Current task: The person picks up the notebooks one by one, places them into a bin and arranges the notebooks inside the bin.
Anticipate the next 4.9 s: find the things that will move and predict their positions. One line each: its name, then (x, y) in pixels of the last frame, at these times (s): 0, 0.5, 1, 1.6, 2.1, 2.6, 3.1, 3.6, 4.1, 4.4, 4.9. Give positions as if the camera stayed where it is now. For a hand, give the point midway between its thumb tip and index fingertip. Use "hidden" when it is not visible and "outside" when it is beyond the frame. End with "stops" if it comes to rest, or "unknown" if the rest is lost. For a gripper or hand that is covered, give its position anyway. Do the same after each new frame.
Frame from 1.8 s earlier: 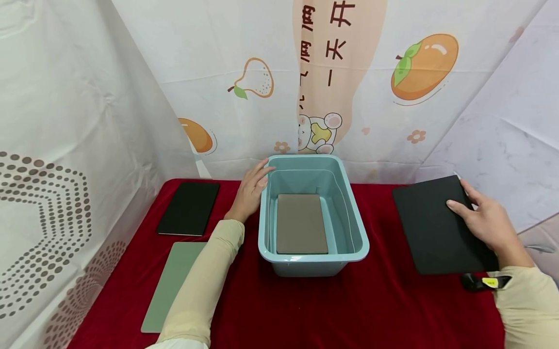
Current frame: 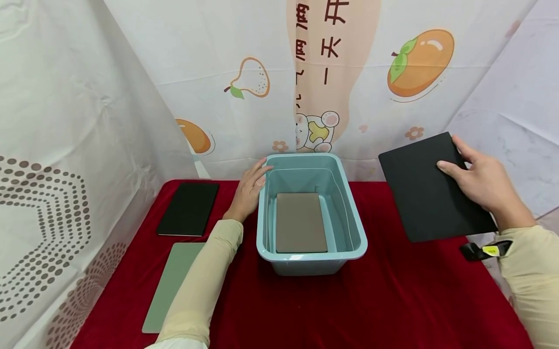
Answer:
black notebook: (433, 188) (421, 181) (413, 172) (395, 170) (380, 169) (365, 166) (351, 168) (336, 169) (325, 172) (317, 174) (314, 174)
right hand: (449, 145) (435, 139) (428, 131) (408, 127) (393, 126) (376, 125) (363, 127) (349, 132) (339, 136) (333, 138) (332, 142)

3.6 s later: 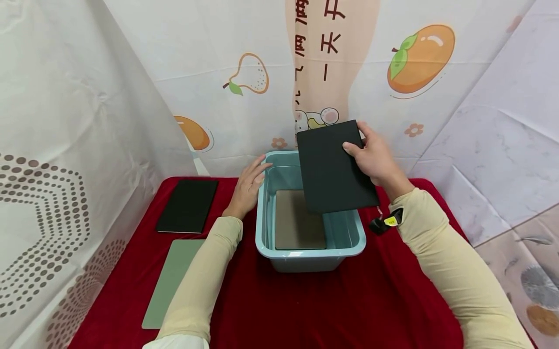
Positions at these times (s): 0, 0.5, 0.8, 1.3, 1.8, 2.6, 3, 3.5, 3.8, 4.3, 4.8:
black notebook: (335, 167) (324, 169) (316, 171) (313, 172) (308, 176) (305, 186) (302, 194) (301, 200) (298, 204) (299, 207) (297, 209)
right hand: (349, 129) (339, 133) (332, 135) (332, 139) (326, 142) (320, 151) (315, 159) (312, 166) (308, 168) (308, 174) (307, 176)

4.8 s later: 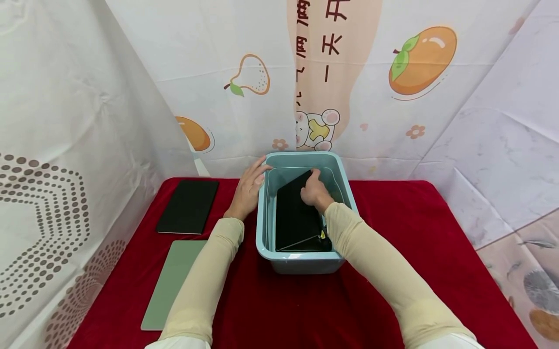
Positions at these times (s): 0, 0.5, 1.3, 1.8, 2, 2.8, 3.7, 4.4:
right hand: (308, 177) (311, 187) (314, 191) (311, 191) (311, 189) (309, 170) (308, 149) (320, 157)

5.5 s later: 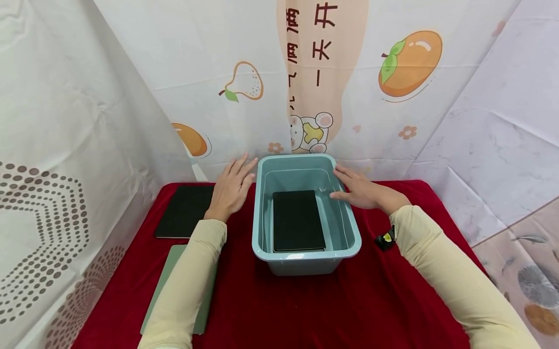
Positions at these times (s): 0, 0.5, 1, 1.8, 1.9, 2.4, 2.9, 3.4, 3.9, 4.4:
green notebook: (180, 288) (180, 288) (180, 288) (180, 288) (180, 288) (180, 288) (180, 288) (180, 288) (180, 288) (194, 285)
left hand: (251, 166) (246, 169) (240, 172) (226, 191) (225, 192) (214, 204) (202, 214) (201, 229) (192, 243) (176, 254)

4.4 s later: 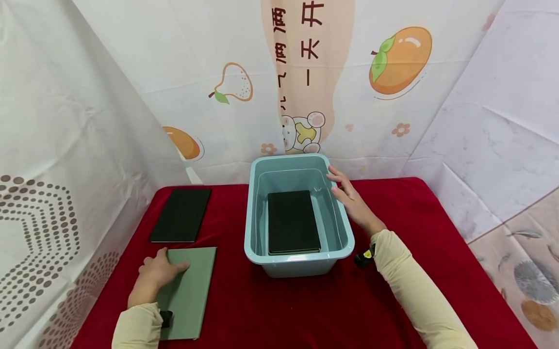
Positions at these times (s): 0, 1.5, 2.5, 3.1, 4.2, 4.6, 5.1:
green notebook: (180, 291) (178, 290) (176, 289) (177, 286) (171, 259) (174, 245) (175, 226)
left hand: (170, 258) (165, 262) (163, 259) (162, 254) (149, 228) (148, 215) (144, 198)

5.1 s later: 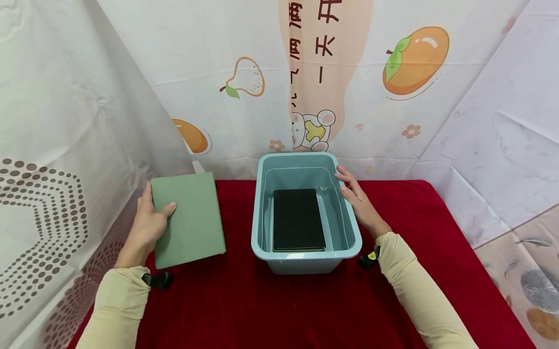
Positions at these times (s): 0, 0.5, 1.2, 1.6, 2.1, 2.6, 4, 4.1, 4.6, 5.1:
green notebook: (187, 219) (191, 204) (204, 192) (217, 184) (237, 174) (251, 171) (289, 170) (290, 169) (297, 173) (299, 179)
left hand: (152, 190) (153, 176) (171, 162) (189, 153) (210, 143) (226, 144) (260, 142) (262, 142) (271, 146) (273, 148)

